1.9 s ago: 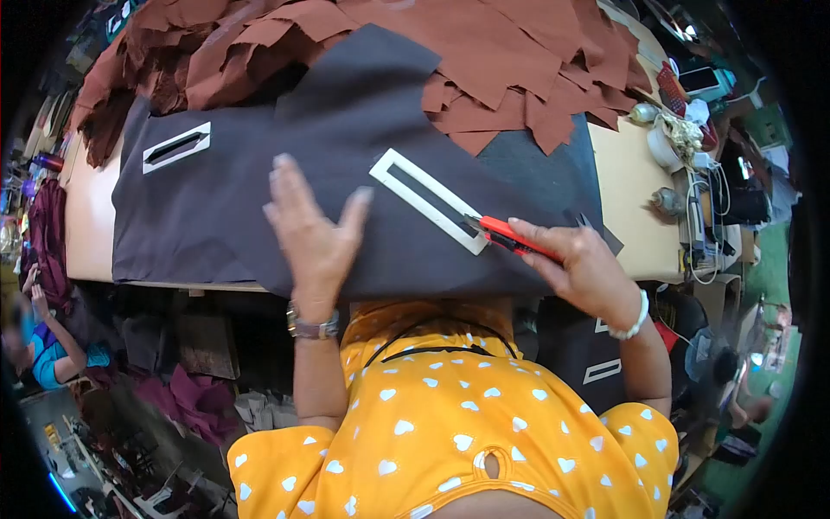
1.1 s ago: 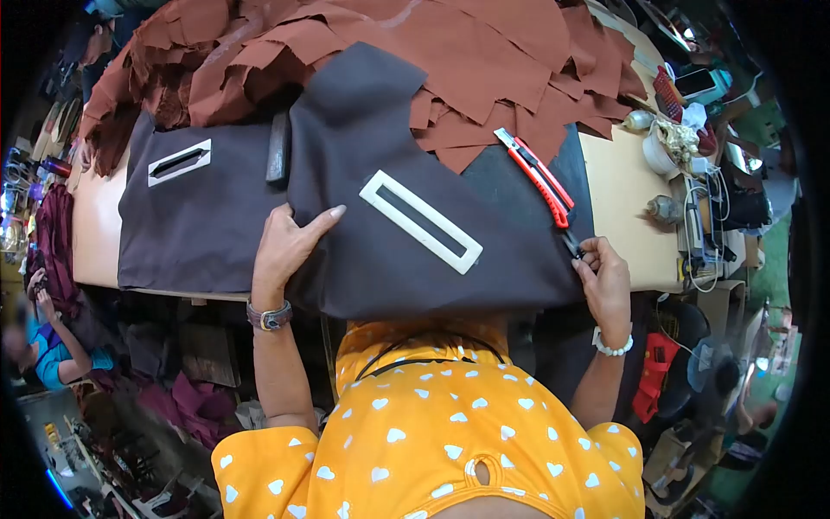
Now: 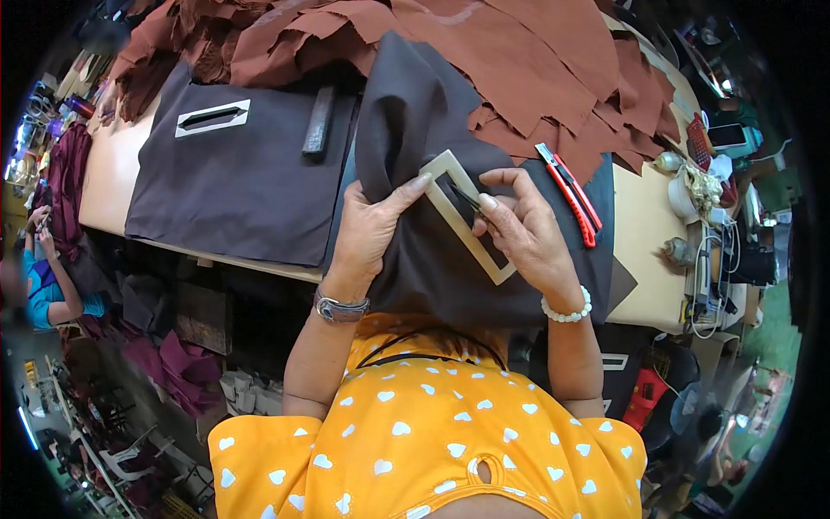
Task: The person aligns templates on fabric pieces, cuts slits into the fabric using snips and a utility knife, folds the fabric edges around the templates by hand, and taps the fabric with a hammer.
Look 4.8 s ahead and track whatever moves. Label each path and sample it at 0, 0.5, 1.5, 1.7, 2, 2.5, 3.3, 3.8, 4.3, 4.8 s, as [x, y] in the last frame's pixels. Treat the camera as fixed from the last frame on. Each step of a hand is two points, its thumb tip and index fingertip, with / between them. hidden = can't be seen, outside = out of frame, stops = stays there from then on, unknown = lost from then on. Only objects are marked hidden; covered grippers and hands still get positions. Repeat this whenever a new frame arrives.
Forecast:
black thread snips: [471, 202] [473, 209] [484, 224] [486, 225] [492, 223] [531, 250] [505, 217] [555, 247] [531, 264] [562, 245]
dark fabric panel with slot template: [441, 208] [448, 220] [458, 223] [459, 226] [463, 231] [462, 230] [477, 246] [449, 214] [426, 250] [233, 223]
left hand: [424, 181]/[419, 166] [433, 182]/[415, 176] [452, 198]/[454, 194] [455, 202]/[460, 199] [460, 206]/[466, 201] [459, 197]/[457, 189] [475, 230]/[479, 210] [412, 182]/[398, 163] [453, 270]/[456, 237] [262, 162]/[240, 165]
right hand: [484, 199]/[482, 187] [484, 196]/[488, 188] [497, 226]/[503, 222] [497, 223]/[506, 219] [502, 228]/[512, 222] [527, 237]/[544, 213] [495, 224]/[498, 206] [533, 267]/[531, 244] [511, 266]/[509, 244] [567, 233]/[550, 219]

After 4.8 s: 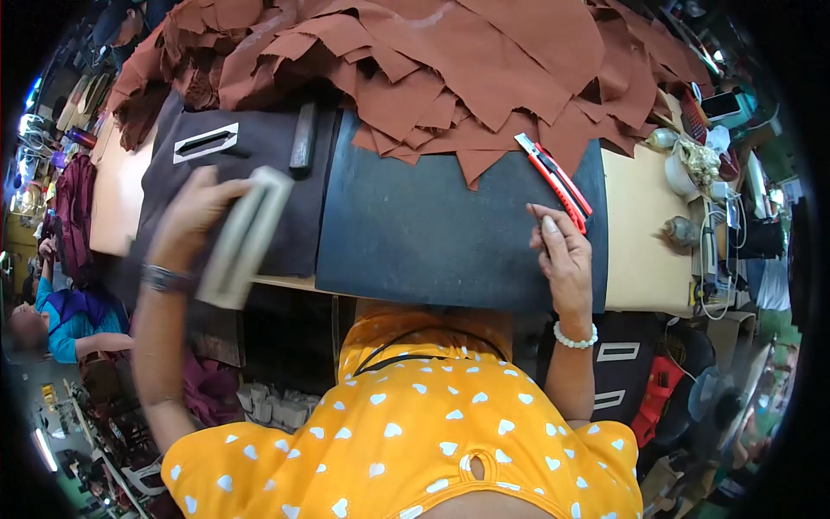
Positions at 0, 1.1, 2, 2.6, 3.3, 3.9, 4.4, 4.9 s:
black thread snips: [542, 234] [467, 232] [471, 243] [479, 238] [472, 252] [478, 250] [515, 254] [571, 259]
dark fabric panel with slot template: [227, 240] [414, 193] [414, 193] [418, 198] [417, 198] [414, 202] [423, 203] [432, 206]
left hand: [247, 183]/[230, 187] [427, 190]/[434, 186] [437, 192]/[445, 190] [444, 203]/[449, 194] [446, 203]/[444, 193] [451, 212]/[448, 201] [455, 197]/[449, 186] [468, 206]/[464, 193]
right hand: [547, 221]/[530, 209] [476, 222]/[479, 219] [479, 224]/[481, 221] [484, 221]/[489, 216] [486, 246]/[483, 241] [491, 233]/[496, 232] [519, 238]/[524, 228] [499, 232]/[497, 209]

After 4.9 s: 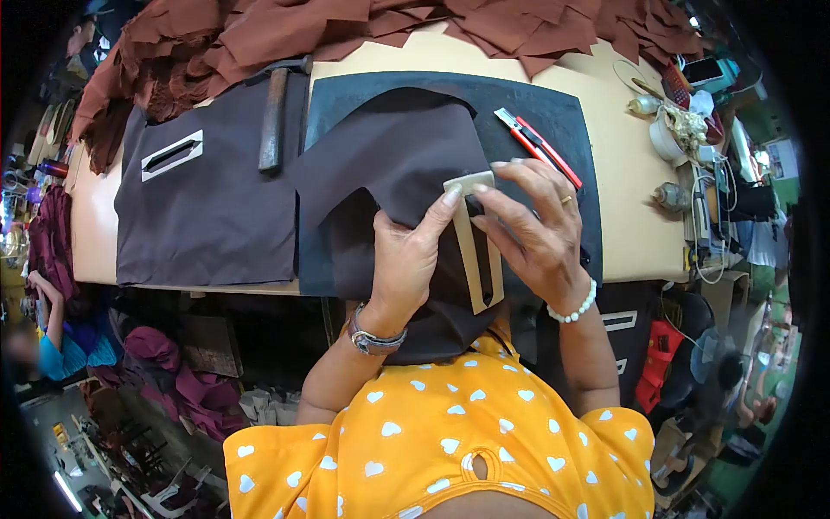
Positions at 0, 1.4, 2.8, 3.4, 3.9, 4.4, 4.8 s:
dark fabric panel with slot template: [415, 195] [355, 210] [351, 211] [347, 215] [334, 197] [263, 69] [343, 57]
left hand: [454, 192]/[448, 177] [205, 255]/[165, 243] [405, 228]/[400, 214] [372, 220]/[353, 198] [370, 228]/[346, 218] [349, 131]/[286, 89] [317, 121]/[338, 82]
right hand: [490, 216]/[487, 192] [493, 233]/[482, 192] [441, 214]/[456, 166] [382, 209]/[386, 152] [339, 151]/[348, 124] [347, 10]/outside outside

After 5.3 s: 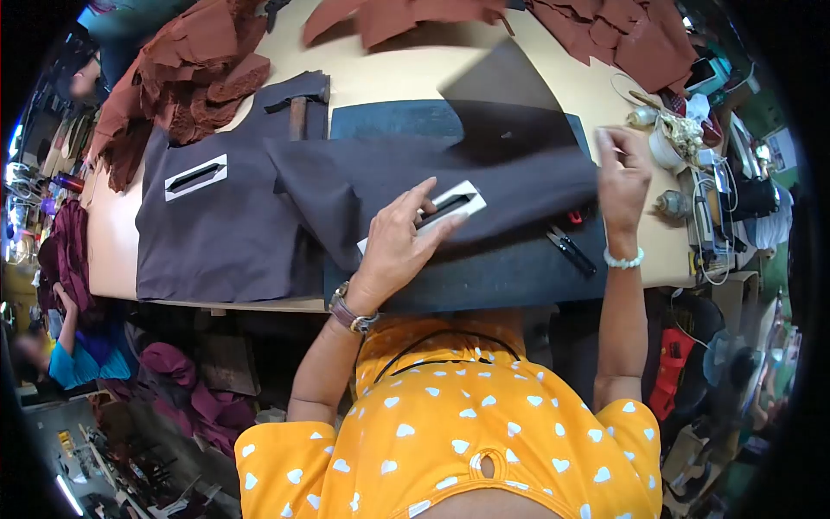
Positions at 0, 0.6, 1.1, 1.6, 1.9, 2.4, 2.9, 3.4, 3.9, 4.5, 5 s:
dark fabric panel with slot template: [447, 188] [446, 188] [445, 189] [421, 199] [411, 208] [401, 201] [412, 206] [269, 169] [145, 91] [218, 199] [241, 206]
left hand: [449, 221]/[433, 183] [432, 247]/[432, 232] [431, 245]/[429, 235] [386, 276]/[379, 268] [375, 287]/[364, 279] [365, 279]/[344, 243] [321, 156]/[320, 141] [113, 138]/[110, 127] unknown
right hand: [600, 133]/[599, 133] [471, 230]/[457, 214] [447, 219]/[445, 188] [399, 259]/[396, 211] [426, 241]/[427, 192] [376, 238]/[376, 194] [382, 150]/[373, 133] [407, 29]/[410, 27] outside [317, 227]/[291, 176] [274, 175]/[287, 154]

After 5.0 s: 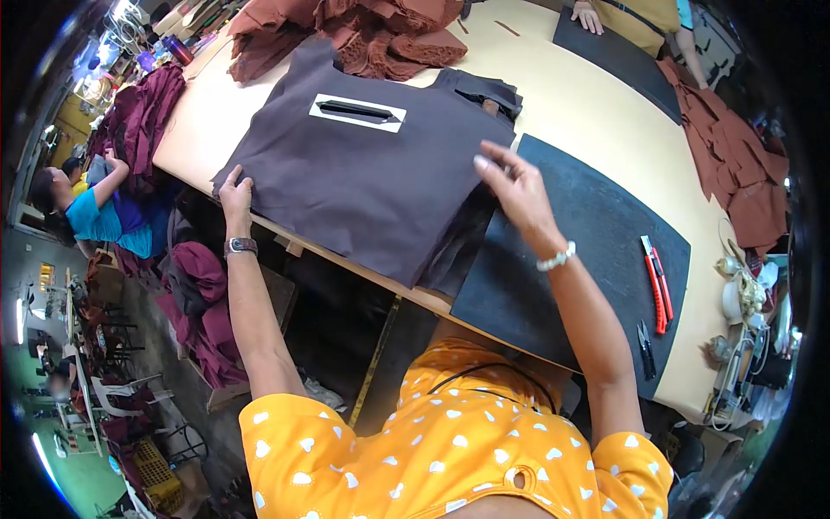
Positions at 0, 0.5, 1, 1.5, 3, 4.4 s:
dark fabric panel with slot template: hidden hidden hidden hidden [613, 457] [682, 389]
hammer with cloth-wrapped head: [488, 106] [488, 106] [488, 106] [488, 131] [527, 137] [527, 137]
left hand: [249, 180]/[237, 165] [260, 168]/[237, 154] [416, 130]/[400, 100] [441, 141]/[429, 114] [421, 134]/[420, 109] [618, 279]/[617, 225]
right hand: [475, 168]/[483, 153] [488, 148]/[489, 96] [508, 138]/[506, 98] [475, 129]/[506, 108] [623, 448]/[626, 445] [692, 424]/[708, 401]

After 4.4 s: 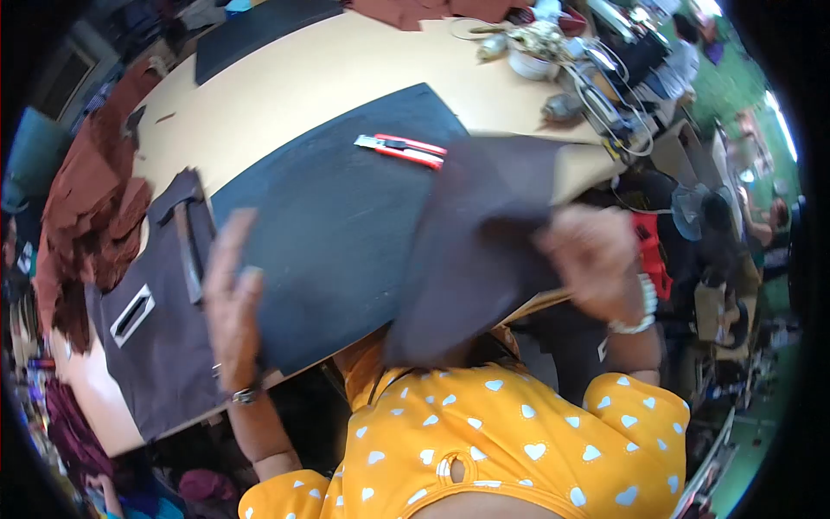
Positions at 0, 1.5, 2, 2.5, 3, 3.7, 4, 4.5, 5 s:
red utility knife: [405, 151] [405, 151] [405, 151] [405, 151] [405, 151] [400, 148] [373, 170] [324, 239] [322, 241]
black thread snips: [463, 208] [463, 208] [488, 203] [512, 175] [441, 224] [441, 233] stops
dark fabric panel with slot template: [473, 240] [341, 282] [332, 278] [322, 270] [319, 268] [327, 270] [313, 262] [287, 277] [287, 277]
left hand: [259, 272]/[249, 216] [379, 269]/[333, 230] [432, 284]/[420, 245] [442, 289]/[425, 245] [449, 276]/[426, 232] [240, 247]/[194, 240] [211, 190]/[202, 180] [272, 217]/[264, 191] [273, 228]/[265, 200]
right hand: [550, 243]/[532, 206] [469, 240]/[453, 204] [485, 214]/[487, 203] [529, 184]/[532, 191] [470, 233]/[473, 232] [424, 164]/[427, 139] [385, 212]/[389, 180] [352, 253]/[319, 223] [347, 253]/[319, 227]

